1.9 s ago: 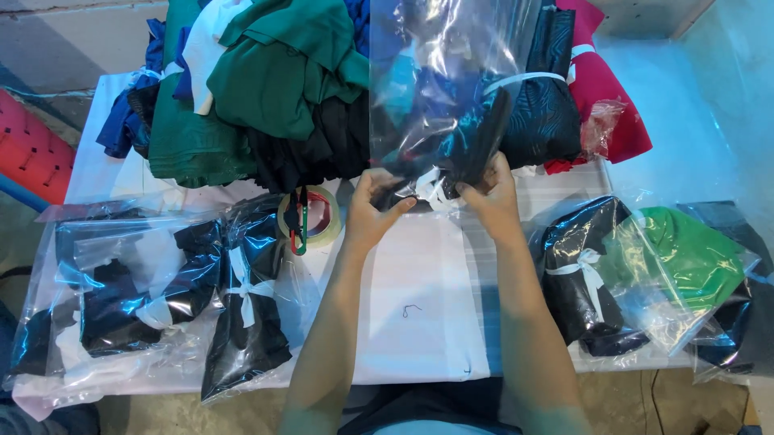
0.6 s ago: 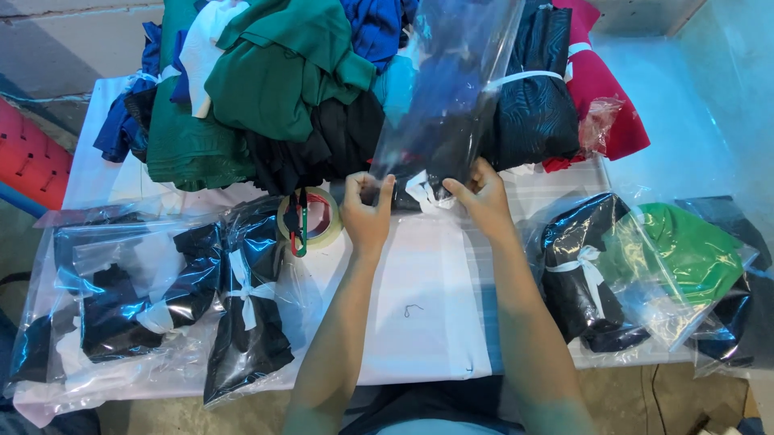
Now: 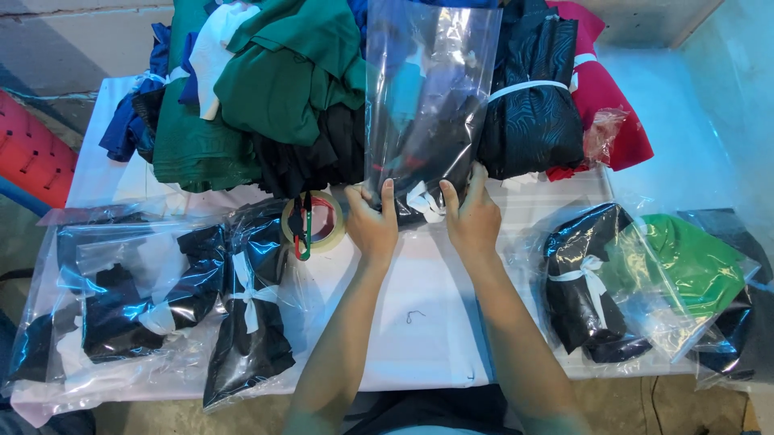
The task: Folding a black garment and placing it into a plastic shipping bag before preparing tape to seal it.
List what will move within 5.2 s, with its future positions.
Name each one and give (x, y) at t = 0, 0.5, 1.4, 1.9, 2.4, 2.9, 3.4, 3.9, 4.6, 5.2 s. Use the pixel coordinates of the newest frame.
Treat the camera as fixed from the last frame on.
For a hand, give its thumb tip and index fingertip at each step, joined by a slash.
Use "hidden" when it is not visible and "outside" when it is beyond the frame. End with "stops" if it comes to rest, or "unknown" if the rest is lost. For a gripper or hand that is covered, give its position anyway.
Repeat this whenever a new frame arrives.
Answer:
clear plastic bag with black garment: (426, 145) (427, 151) (443, 158) (441, 158) (452, 172) (435, 217) (434, 238) (433, 246) (435, 257) (434, 259)
left hand: (388, 181)/(369, 199) (389, 181)/(373, 194) (396, 183)/(382, 212) (393, 183)/(378, 211) (402, 199)/(397, 212) (393, 198)/(393, 184) (389, 200)/(387, 187) (377, 184)/(385, 174) (380, 198)/(388, 193) (394, 198)/(392, 190)
right hand: (444, 179)/(475, 164) (462, 173)/(463, 174) (456, 188)/(469, 154) (435, 197)/(469, 153) (483, 172)/(480, 176) (476, 181)/(466, 181) (476, 177)/(467, 176) (476, 179)/(464, 169) (482, 184)/(474, 179) (473, 186)/(471, 180)

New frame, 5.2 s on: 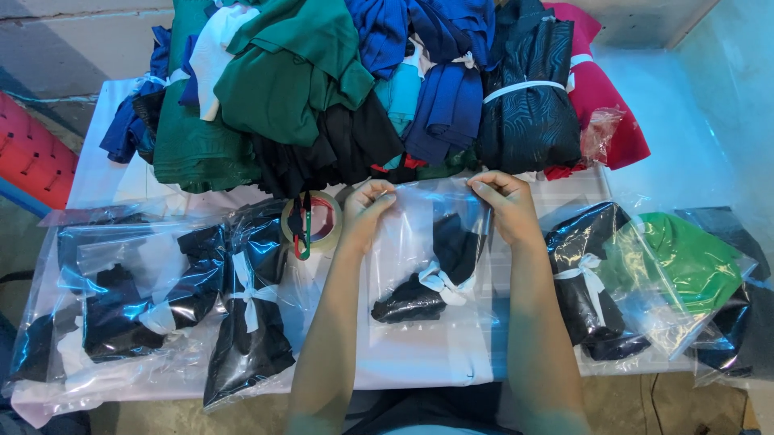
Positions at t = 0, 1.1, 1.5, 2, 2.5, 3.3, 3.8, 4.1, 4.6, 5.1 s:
left hand: (392, 196)/(391, 188) (442, 229)/(428, 189) (423, 205)/(417, 181) (424, 210)/(412, 182) (421, 204)/(416, 202) (425, 226)/(422, 194) (425, 226)/(420, 194) (423, 227)/(418, 195) (423, 230)/(415, 211) (385, 225)/(367, 197)
right hand: (471, 183)/(469, 177) (446, 192)/(439, 184) (452, 200)/(445, 192) (451, 211)/(454, 193) (451, 232)/(456, 228) (433, 227)/(440, 199) (432, 227)/(440, 202) (460, 187)/(463, 153) (445, 210)/(443, 213) (447, 216)/(442, 220)

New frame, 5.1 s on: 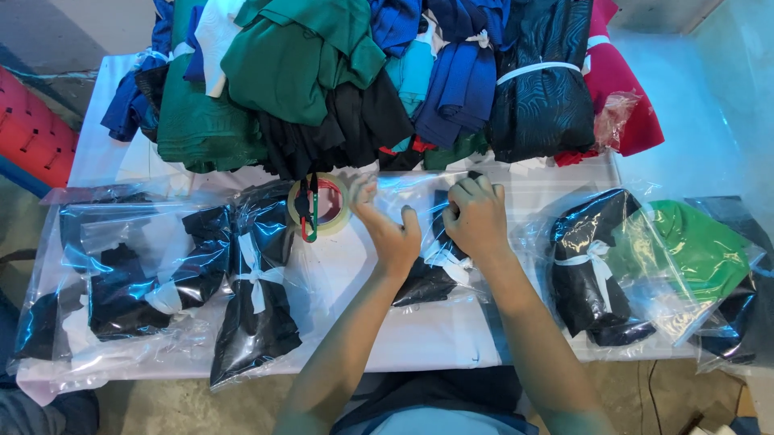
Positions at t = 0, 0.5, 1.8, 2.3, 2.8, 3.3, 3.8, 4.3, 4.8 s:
left hand: (394, 211)/(377, 182) (439, 206)/(433, 195) (430, 200)/(418, 180) (433, 203)/(418, 180) (435, 203)/(434, 178) (429, 203)/(412, 178) (430, 204)/(393, 177) (429, 202)/(389, 177) (427, 193)/(418, 182)
right hand: (456, 203)/(451, 206) (446, 194)/(447, 198) (456, 199)/(461, 177) (459, 199)/(461, 175) (454, 203)/(444, 179) (459, 203)/(457, 179) (462, 204)/(475, 179) (461, 200)/(492, 176) (487, 183)/(482, 179)

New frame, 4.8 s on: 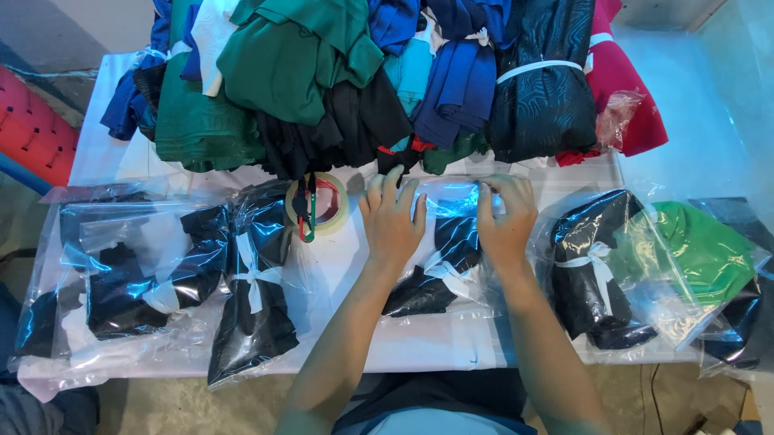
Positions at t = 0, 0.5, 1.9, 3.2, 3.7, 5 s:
roll of clear packing tape: (317, 203) (316, 203) (427, 171) stops
left hand: (425, 193)/(416, 182) (383, 191)/(376, 179) (392, 146)/(392, 123) (436, 182)/(431, 185) (426, 189)/(427, 165) (429, 193)/(432, 163)
right hand: (485, 183)/(480, 179) (485, 180)/(480, 180) (442, 202)/(449, 186) (445, 180)/(437, 180) (437, 182)/(437, 192) (447, 197)/(435, 191)

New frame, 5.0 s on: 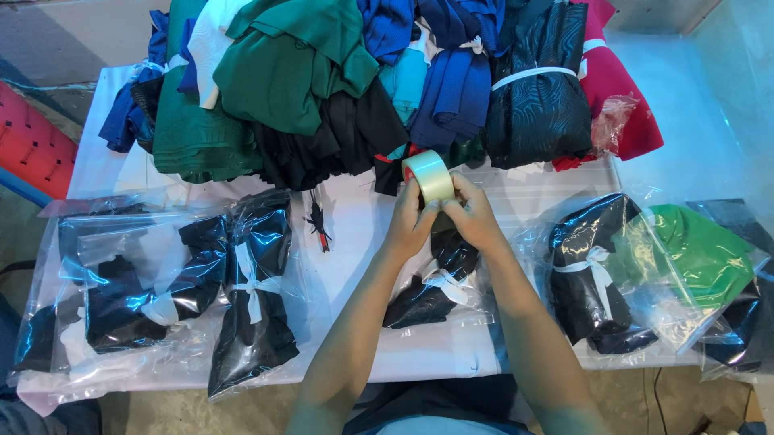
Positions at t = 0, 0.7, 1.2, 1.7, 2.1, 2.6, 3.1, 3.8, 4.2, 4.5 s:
left hand: (428, 198)/(430, 168) (433, 198)/(435, 172) (436, 208)/(439, 181) (444, 204)/(441, 183) (445, 202)/(441, 186) (445, 204)/(440, 191) (442, 202)/(442, 189) stops
right hand: (446, 202)/(434, 196) (448, 195)/(436, 193) (447, 190)/(440, 190) (442, 190)/(437, 184) (442, 189)/(436, 182) (436, 191)/(431, 174) (440, 190)/(434, 179) (438, 190)/(431, 183) stops

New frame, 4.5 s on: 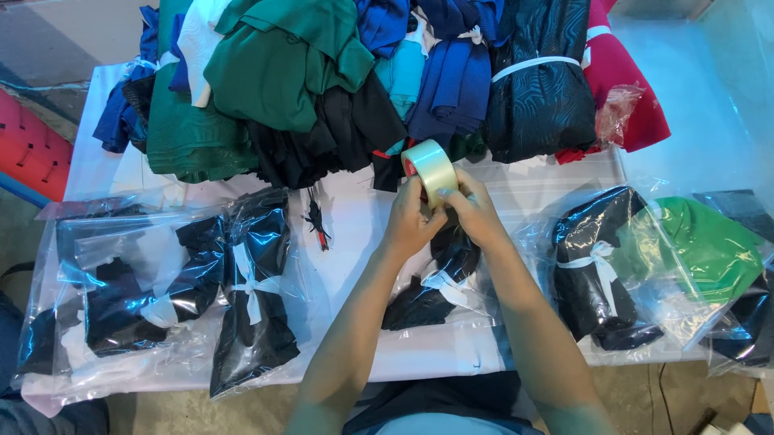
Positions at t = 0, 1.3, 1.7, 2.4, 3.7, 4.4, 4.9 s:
left hand: (438, 203)/(437, 186) (436, 208)/(441, 192) (434, 207)/(436, 188) (434, 204)/(437, 193) (436, 186)/(393, 156) (421, 176)/(410, 145) (416, 178)/(408, 150)
right hand: (438, 188)/(429, 185) (448, 183)/(435, 185) (447, 179)/(432, 179) (444, 172)/(448, 170) (448, 182)/(436, 162) (437, 185)/(424, 168) (429, 187)/(418, 170)

